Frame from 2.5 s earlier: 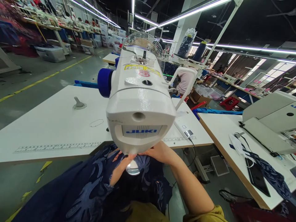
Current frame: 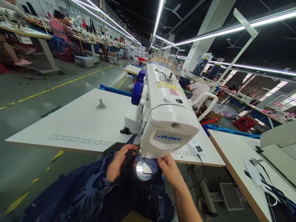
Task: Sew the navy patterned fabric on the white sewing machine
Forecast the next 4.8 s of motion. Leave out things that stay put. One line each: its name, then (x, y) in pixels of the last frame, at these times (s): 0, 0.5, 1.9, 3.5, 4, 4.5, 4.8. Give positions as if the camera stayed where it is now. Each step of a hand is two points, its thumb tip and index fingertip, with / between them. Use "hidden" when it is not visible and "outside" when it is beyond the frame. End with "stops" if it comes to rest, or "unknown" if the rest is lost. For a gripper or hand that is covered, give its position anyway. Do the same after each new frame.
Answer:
navy patterned garment: (102, 192) (89, 201) (90, 206) hidden (138, 182) (133, 182) (123, 187)
left hand: (129, 147)/(135, 149) (122, 153)/(118, 144) (131, 168)/(127, 171) unknown
right hand: (157, 159)/(157, 158) (156, 158)/(153, 153) (134, 188)/(133, 174) (172, 130)/(171, 130) (180, 135)/(177, 127) (162, 135)/(163, 134) (171, 134)/(168, 134)

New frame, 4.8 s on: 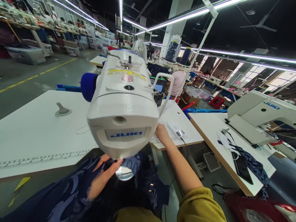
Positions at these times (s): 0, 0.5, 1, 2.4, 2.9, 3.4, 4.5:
navy patterned garment: (102, 197) (87, 204) (85, 204) (88, 202) (90, 202) (88, 202) (85, 204)
left hand: (117, 160)/(116, 160) (123, 154)/(125, 151) (126, 154)/(125, 147) (116, 152)/(127, 157) unknown
right hand: (152, 126)/(150, 127) (135, 157)/(134, 154) (136, 159)/(128, 158) (125, 158)/(125, 147) (140, 154)/(138, 153) stops

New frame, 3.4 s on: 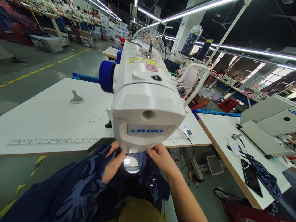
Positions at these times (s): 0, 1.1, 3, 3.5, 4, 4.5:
navy patterned garment: (97, 188) (94, 189) (86, 207) (70, 208) (75, 210) (85, 194)
right hand: (148, 150)/(147, 147) (148, 151)/(147, 149) (163, 183)/(159, 181) (141, 184)/(132, 182) (133, 202)/(124, 207) (152, 161)/(148, 153)

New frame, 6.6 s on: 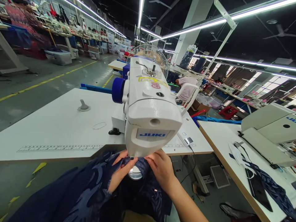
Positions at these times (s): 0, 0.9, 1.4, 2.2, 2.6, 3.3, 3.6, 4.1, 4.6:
navy patterned garment: (102, 192) (104, 191) (104, 190) (103, 190) (102, 191) (103, 190) (99, 196) (86, 213) (90, 202)
left hand: (135, 155)/(137, 156) (135, 151)/(139, 159) (132, 153)/(135, 155) (133, 151)/(132, 148) (133, 153)/(132, 151) (132, 155)/(130, 150) (132, 152)/(131, 151) (129, 152)/(129, 154) (125, 151)/(123, 152)
right hand: (148, 158)/(143, 158) (142, 154)/(143, 146) (148, 156)/(147, 153) (150, 158)/(149, 154) (150, 158)/(149, 154) (150, 158)/(149, 155) (149, 158)/(146, 154) (148, 157)/(147, 154) (146, 157)/(146, 155)

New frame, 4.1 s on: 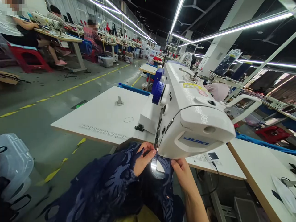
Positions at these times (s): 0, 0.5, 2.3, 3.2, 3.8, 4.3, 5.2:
navy patterned garment: (118, 188) (122, 180) (96, 200) (127, 184) (137, 180) (147, 177) (142, 184)
left hand: (155, 149)/(153, 150) (151, 146)/(148, 147) (153, 178)/(151, 182) (154, 155)/(151, 152) (156, 156)/(153, 153) (158, 157)/(152, 156) (161, 155)/(156, 152)
right hand: (171, 159)/(169, 155) (169, 158)/(169, 156) (156, 197)/(155, 198) (171, 164)/(174, 171) (173, 158)/(173, 161) (174, 132)/(175, 130) (185, 138)/(182, 138)

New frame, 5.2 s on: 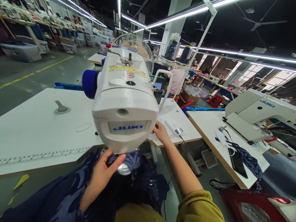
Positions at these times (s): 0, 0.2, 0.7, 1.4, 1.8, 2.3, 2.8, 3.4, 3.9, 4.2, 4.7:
navy patterned garment: (106, 194) (108, 194) (96, 199) (81, 199) (83, 198) (81, 196) (83, 195) (79, 199) (82, 199) (81, 201) (76, 207)
left hand: (125, 154)/(121, 152) (125, 155)/(122, 153) (125, 154)/(120, 155) (126, 153)/(119, 156) (126, 152)/(120, 153) (124, 152)/(122, 152) (122, 151)/(119, 152) (125, 150)/(120, 151) (125, 151)/(120, 150) (122, 152)/(119, 149) (117, 150)/(112, 153)
right hand: (151, 127)/(148, 128) (151, 125)/(150, 126) (141, 147)/(140, 145) (136, 156)/(132, 154) (131, 150)/(132, 148) (137, 150)/(136, 148) (140, 150)/(139, 147) (139, 150)/(140, 148) (140, 151)/(140, 149) (140, 151)/(140, 150) (137, 151)/(137, 151)

